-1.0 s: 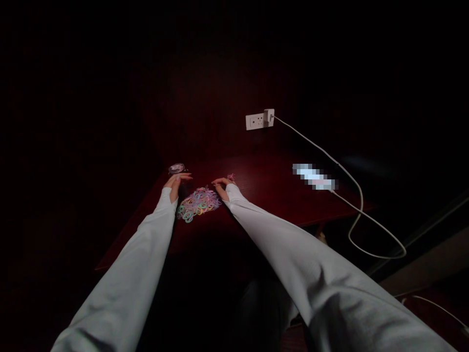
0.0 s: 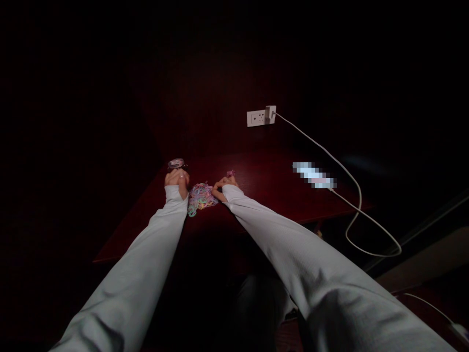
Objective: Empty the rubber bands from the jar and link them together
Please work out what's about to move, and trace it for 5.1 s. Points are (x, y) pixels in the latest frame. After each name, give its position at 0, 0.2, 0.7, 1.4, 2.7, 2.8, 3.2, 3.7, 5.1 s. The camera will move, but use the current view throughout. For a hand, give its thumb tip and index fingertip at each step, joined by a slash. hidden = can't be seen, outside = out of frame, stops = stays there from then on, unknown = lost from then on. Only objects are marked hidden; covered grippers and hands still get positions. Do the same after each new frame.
small pink linked rubber bands: hidden (189, 176) (211, 186) (210, 182) stops
right hand: (210, 191)/(212, 194) (211, 188)/(212, 191) (211, 181)/(213, 187) stops

